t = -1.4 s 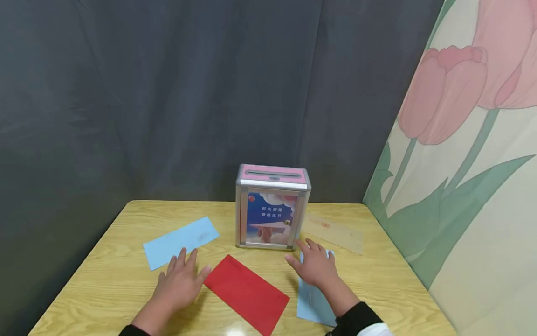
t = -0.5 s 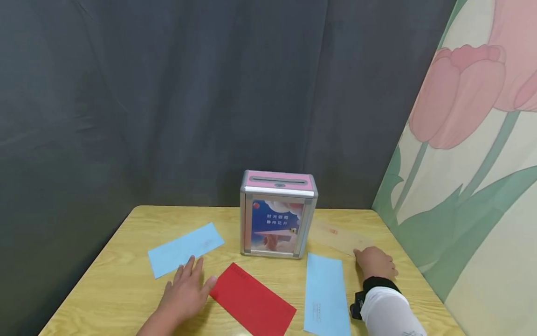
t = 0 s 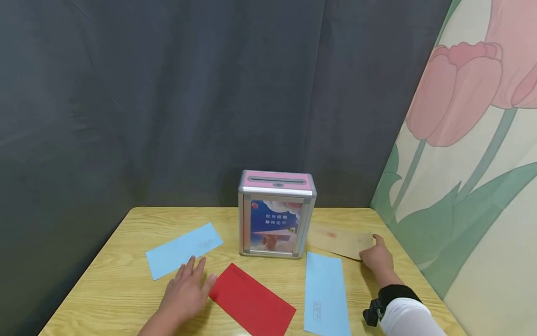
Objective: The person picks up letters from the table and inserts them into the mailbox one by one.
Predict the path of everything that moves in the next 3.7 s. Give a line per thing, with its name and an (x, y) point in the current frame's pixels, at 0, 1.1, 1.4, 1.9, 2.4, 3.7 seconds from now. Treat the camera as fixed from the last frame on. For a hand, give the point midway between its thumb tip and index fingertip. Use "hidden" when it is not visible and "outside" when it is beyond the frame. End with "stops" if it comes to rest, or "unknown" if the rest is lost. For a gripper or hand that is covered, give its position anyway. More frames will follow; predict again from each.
tan paper envelope: (341, 242) (326, 249) (289, 275) (263, 276) (264, 259) (281, 140)
left hand: (215, 265) (231, 257) (257, 266) (258, 276) (251, 260) (265, 144)
right hand: (375, 248) (346, 239) (306, 258) (281, 261) (287, 252) (306, 145)

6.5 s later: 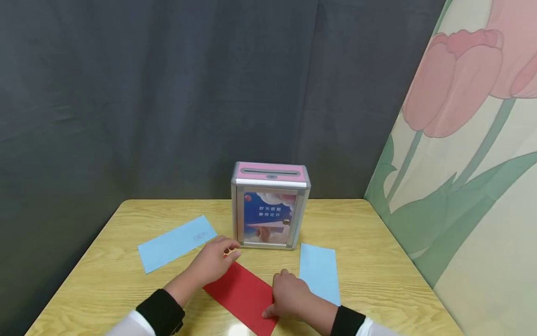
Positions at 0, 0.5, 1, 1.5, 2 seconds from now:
red envelope: (244, 294) (245, 291) (247, 269) (254, 240) (261, 218)
left hand: (247, 250) (252, 261) (252, 258) (246, 232) (250, 212)
right hand: (275, 303) (274, 282) (274, 254) (274, 239) (281, 215)

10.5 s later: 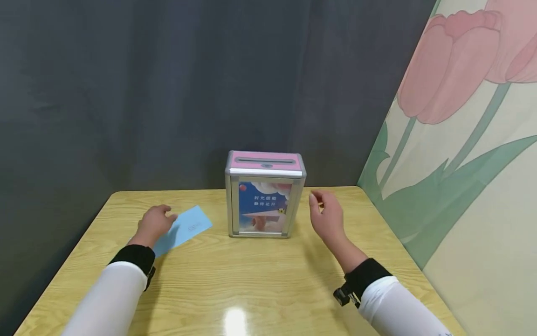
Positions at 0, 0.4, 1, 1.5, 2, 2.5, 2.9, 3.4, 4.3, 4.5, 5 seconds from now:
light blue envelope: (177, 232) (175, 239) (188, 254) (236, 242) (240, 230) (236, 235) (234, 232) (244, 233) (247, 240) (249, 239) (258, 180)
left hand: (180, 211) (172, 234) (188, 241) (228, 232) (248, 240) (234, 242) (230, 234) (207, 220) (237, 229) (238, 229) (241, 192)
right hand: (316, 195) (308, 234) (285, 254) (255, 248) (248, 252) (264, 238) (268, 259) (281, 243) (276, 239) (272, 243) (284, 191)

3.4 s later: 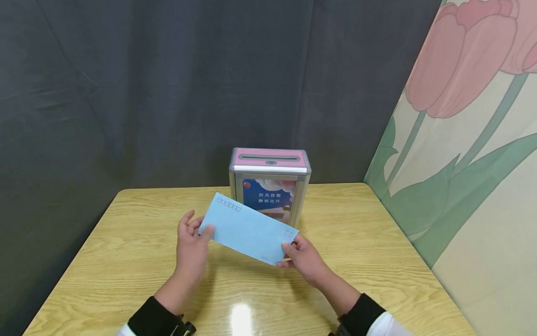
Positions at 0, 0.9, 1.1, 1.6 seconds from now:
light blue envelope: (248, 231) (251, 238) (253, 237) (261, 177)
left hand: (211, 218) (241, 226) (242, 227) (244, 190)
right hand: (285, 241) (281, 237) (277, 241) (289, 189)

